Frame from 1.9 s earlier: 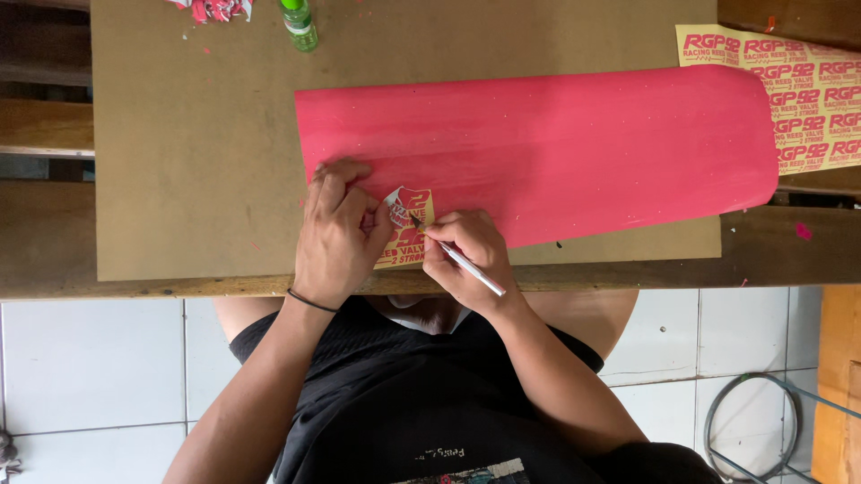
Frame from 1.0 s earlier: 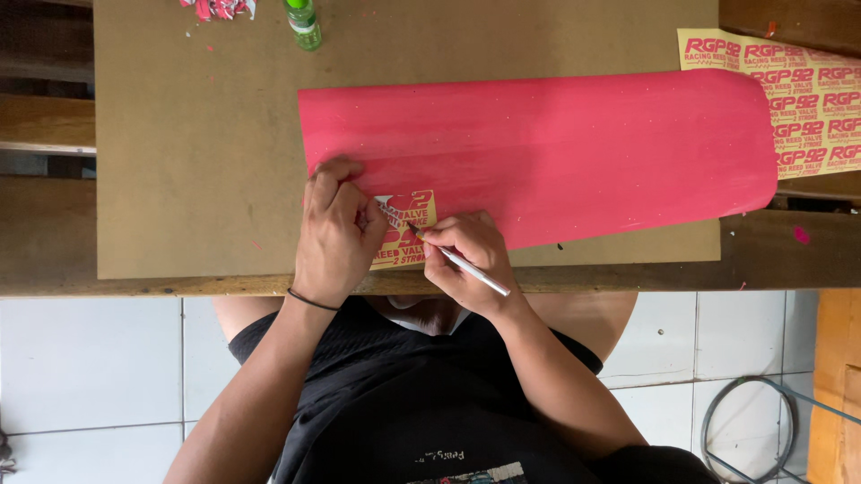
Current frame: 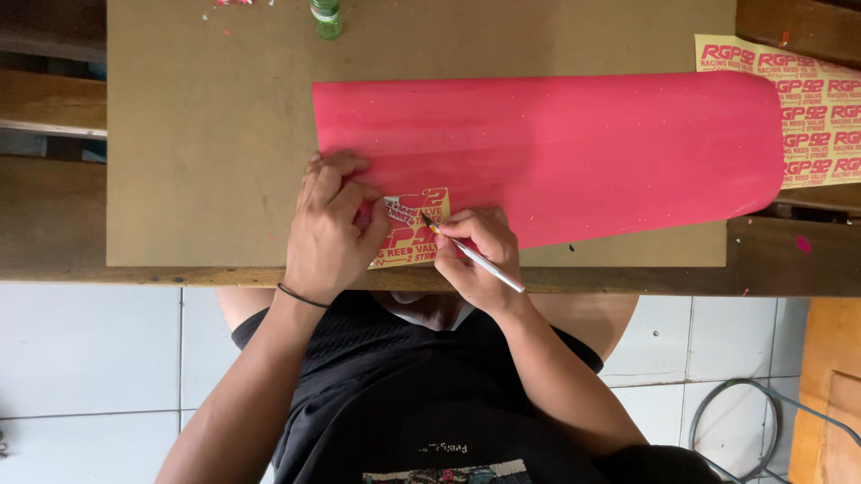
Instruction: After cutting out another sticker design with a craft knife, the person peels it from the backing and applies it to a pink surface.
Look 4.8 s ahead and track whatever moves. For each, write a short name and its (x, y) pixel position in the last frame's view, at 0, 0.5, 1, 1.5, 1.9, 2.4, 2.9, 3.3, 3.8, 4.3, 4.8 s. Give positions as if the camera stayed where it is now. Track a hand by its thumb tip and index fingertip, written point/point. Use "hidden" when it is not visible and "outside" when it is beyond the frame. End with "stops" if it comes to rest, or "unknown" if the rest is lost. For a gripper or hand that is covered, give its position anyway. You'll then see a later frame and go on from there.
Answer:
silver craft knife: (475, 255) (473, 260) (465, 258) (464, 262) (458, 261) stops
strip of waste vinyl: (401, 211) (397, 209) (392, 207) (389, 208) (385, 206) stops
left hand: (381, 207)/(375, 206) (375, 206)/(369, 210) (371, 207)/(365, 213) (363, 205)/(362, 212) (358, 203)/(358, 210) (357, 203)/(358, 208) (353, 205)/(356, 207) stops
right hand: (439, 244)/(441, 240) (436, 250)/(438, 249) (434, 254)/(433, 252) (429, 257)/(429, 255) (424, 260)/(421, 254) (424, 256)/(422, 252) (422, 257)/(420, 253) (422, 256)/(420, 252) stops

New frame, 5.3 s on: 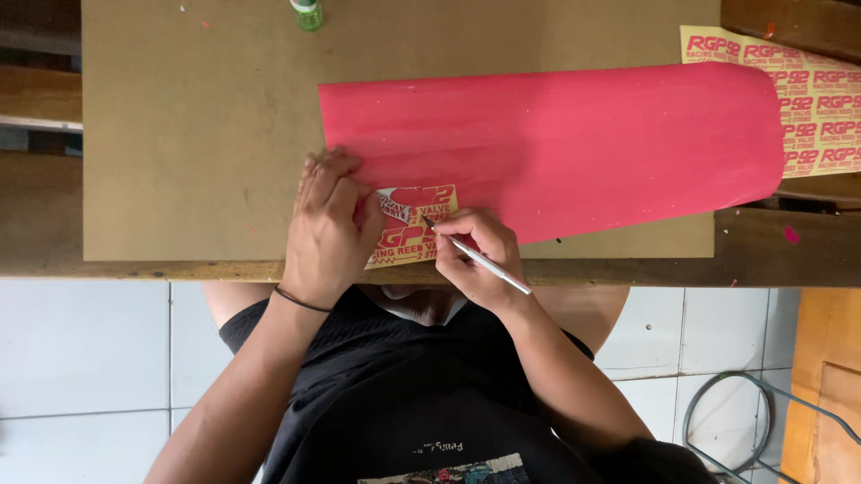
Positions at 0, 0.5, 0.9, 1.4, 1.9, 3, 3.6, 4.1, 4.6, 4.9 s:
silver craft knife: (478, 257) (463, 262) (463, 262) (462, 262) (461, 262) (466, 249) (450, 262) (464, 256) stops
strip of waste vinyl: (393, 206) (387, 206) (386, 204) (386, 203) (385, 204) (383, 203) (383, 202) (381, 202) (375, 200) (372, 201)
left hand: (370, 204)/(364, 203) (363, 199)/(359, 202) (361, 199)/(358, 202) (360, 198)/(357, 201) (360, 197)/(356, 202) (360, 198)/(356, 202) (359, 199)/(355, 201) (354, 197)/(351, 202) (342, 196)/(343, 202) (340, 196)/(342, 204)
right hand: (440, 246)/(438, 236) (423, 253)/(421, 248) (425, 251)/(424, 249) (426, 251)/(422, 248) (427, 253)/(422, 249) (437, 234)/(434, 227) (412, 257)/(404, 241) (432, 249)/(423, 236) (426, 248)/(420, 237) (427, 244)/(423, 231)

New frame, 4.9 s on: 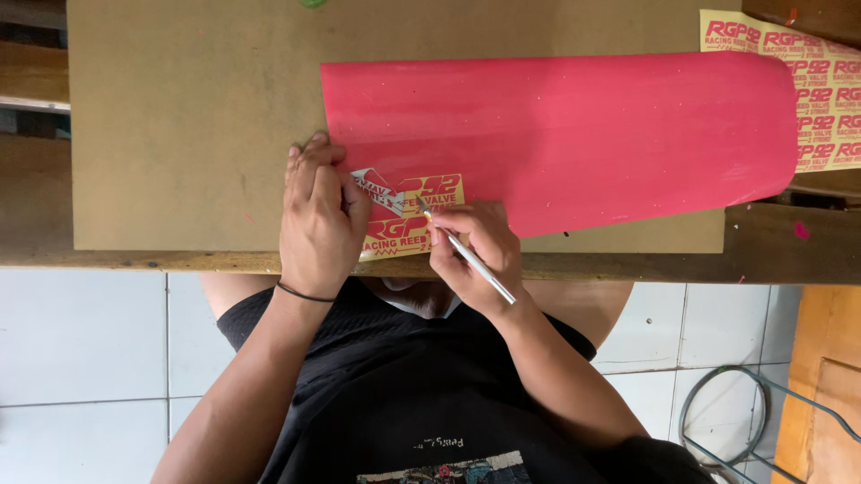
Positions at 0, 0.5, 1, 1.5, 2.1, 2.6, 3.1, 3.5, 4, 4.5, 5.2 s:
silver craft knife: (468, 254) (458, 254) (454, 253) (457, 250) (455, 240) (450, 237) (450, 241) (446, 239) (442, 237) (433, 240) (440, 241)
strip of waste vinyl: (378, 191) (376, 192) (375, 191) (363, 185) (357, 183) (347, 184) (341, 178) (339, 181) stops
left hand: (344, 184)/(346, 193) (342, 186)/(344, 193) (341, 185)/(336, 189) (326, 179)/(325, 186) (314, 180)/(311, 185) (303, 176)/(298, 184) (295, 173)/(292, 183) (294, 172)/(288, 183) stops
right hand: (434, 237)/(431, 223) (427, 240)/(424, 233) (421, 241)/(418, 234) (422, 240)/(421, 234) (426, 229)/(426, 218) (417, 227)/(417, 217) (415, 234)/(414, 225) (413, 231)/(412, 223) (411, 229)/(409, 220) (402, 236)/(396, 220) (406, 233)/(404, 225)

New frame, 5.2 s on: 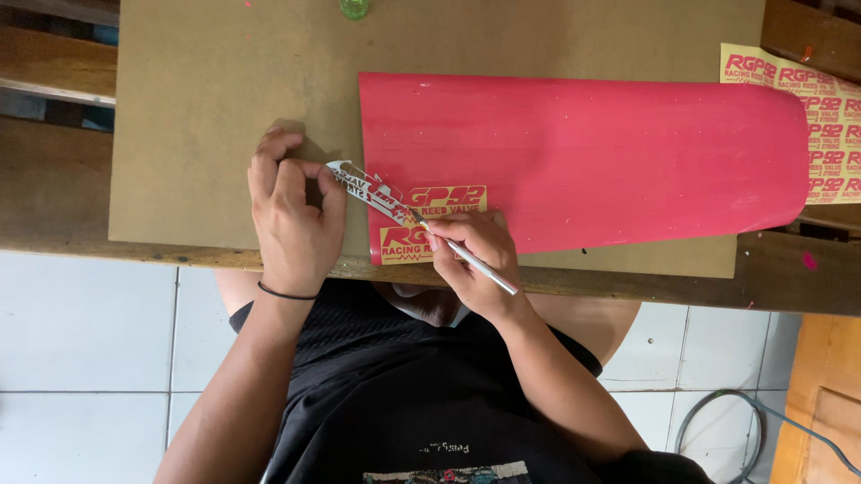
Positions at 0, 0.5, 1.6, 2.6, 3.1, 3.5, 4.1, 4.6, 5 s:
silver craft knife: (465, 253) (462, 257) (458, 254) (454, 253) (448, 253) (453, 252) (451, 247) (446, 248) (439, 249)
strip of waste vinyl: (366, 190) (362, 187) (356, 183) (347, 180) (345, 180) (343, 179) (333, 176) (323, 176) (325, 174)
left hand: (322, 177)/(318, 189) (315, 176)/(311, 186) (301, 170)/(299, 181) (291, 166)/(293, 176) (291, 165)/(291, 174) (288, 166)/(289, 175) (276, 165)/(280, 174) (259, 162)/(265, 169) (262, 162)/(268, 168)
right hand: (433, 243)/(431, 235) (429, 251)/(424, 244) (426, 249)/(421, 239) (422, 254)/(414, 242) (419, 252)/(413, 241) (423, 250)/(414, 239) (420, 244)/(417, 235) (417, 245)/(413, 235) (411, 245)/(408, 237)

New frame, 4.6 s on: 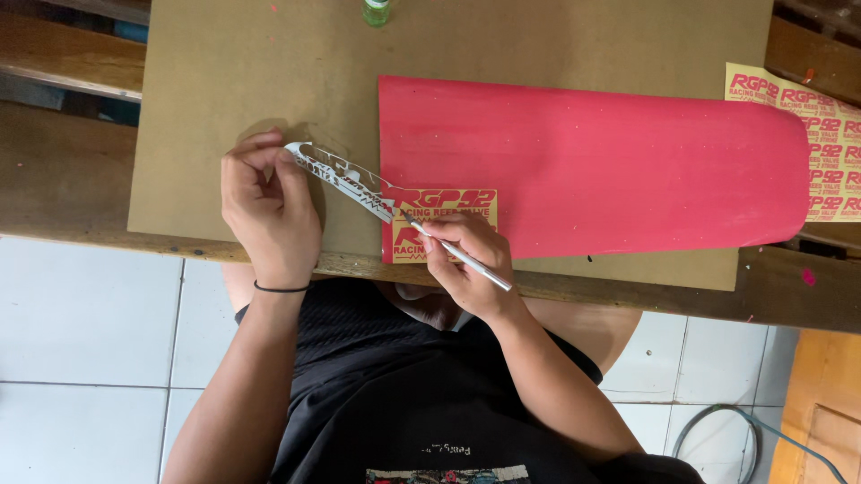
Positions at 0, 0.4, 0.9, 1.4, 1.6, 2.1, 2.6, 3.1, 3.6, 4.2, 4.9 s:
silver craft knife: (457, 251) (450, 253) (457, 253) (453, 254) (450, 251) (459, 255) (455, 251) (460, 254) (635, 184) (660, 238) hidden
strip of waste vinyl: (340, 177) (343, 176) (344, 174) (332, 171) (325, 166) (284, 153) outside hidden hidden hidden hidden
large pink vinyl sheet: (596, 173) (596, 173) (596, 173) (596, 173) (596, 173) (596, 173) (596, 173) (596, 173) (596, 173) (625, 186) (620, 193)
left hand: (280, 162)/(285, 169) (283, 162)/(288, 168) (283, 160)/(289, 167) (269, 155)/(276, 159) (258, 152)/(269, 153) (221, 134)/(247, 139) outside outside (524, 111)/(510, 36) (547, 236)/(530, 164) (544, 234)/(528, 163)
right hand: (429, 248)/(425, 238) (423, 248)/(420, 240) (427, 249)/(424, 241) (424, 250)/(420, 242) (422, 248)/(420, 238) (426, 250)/(423, 236) (426, 247)/(420, 234) (426, 245)/(422, 235) (618, 171)/(616, 152) (653, 224)/(648, 199) (440, 316)/(433, 277)

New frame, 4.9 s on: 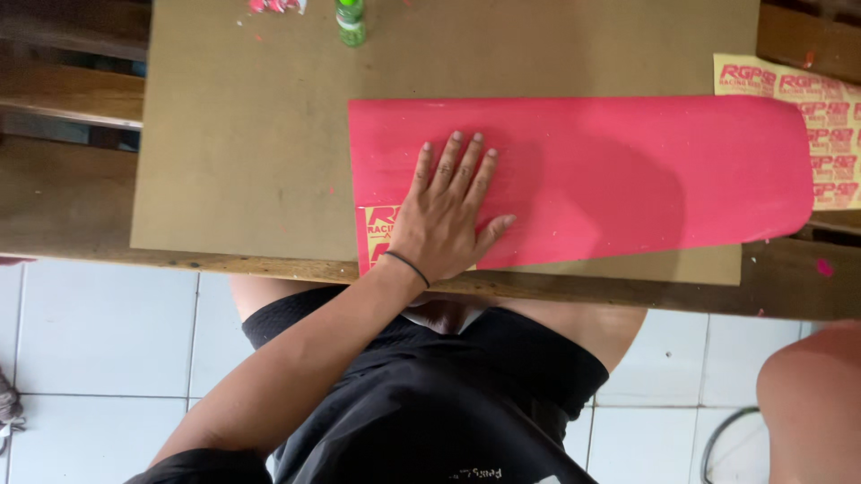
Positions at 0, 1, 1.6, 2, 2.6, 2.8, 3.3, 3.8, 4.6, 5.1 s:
left hand: (513, 226)/(492, 157) (498, 221)/(483, 160) (384, 114)/(354, 74) (347, 15)/outside (341, 28)/outside (346, 38)/outside (445, 250)/(404, 191) (489, 240)/(450, 176) (424, 239)/(355, 182) (474, 249)/(417, 183)
right hand: (379, 308)/(359, 271) (490, 178)/(499, 140) (508, 186)/(519, 165) (512, 185)/(521, 164) (510, 188)/(521, 162) (510, 176)/(521, 149) (501, 177)/(509, 158) stops

